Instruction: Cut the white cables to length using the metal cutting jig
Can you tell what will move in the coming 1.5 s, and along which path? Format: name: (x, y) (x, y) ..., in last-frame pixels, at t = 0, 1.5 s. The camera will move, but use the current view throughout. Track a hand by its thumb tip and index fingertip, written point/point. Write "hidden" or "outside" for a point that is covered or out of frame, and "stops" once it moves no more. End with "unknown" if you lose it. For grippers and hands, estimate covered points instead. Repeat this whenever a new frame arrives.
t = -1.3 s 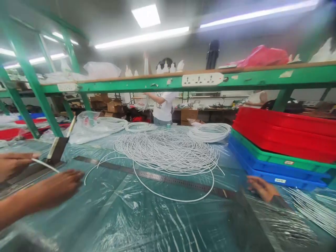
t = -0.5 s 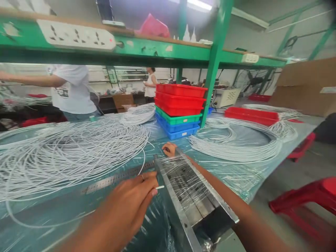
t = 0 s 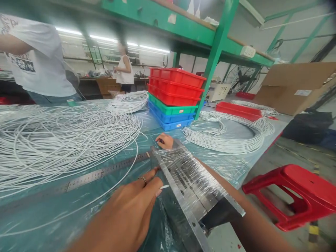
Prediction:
white cable: (164, 187) (77, 251)
left hand: (148, 192)/(161, 191) (160, 207)/(166, 185)

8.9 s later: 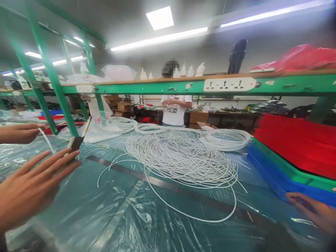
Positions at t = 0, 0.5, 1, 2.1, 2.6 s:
white cable: (47, 141) (61, 164) (82, 199) outside outside

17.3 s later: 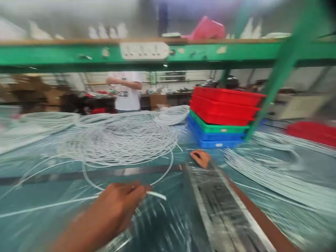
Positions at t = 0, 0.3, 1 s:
white cable: (68, 202) (173, 173) (194, 203)
left hand: (137, 193)/(150, 192) (170, 175)/(175, 173) (178, 198)/(191, 206)

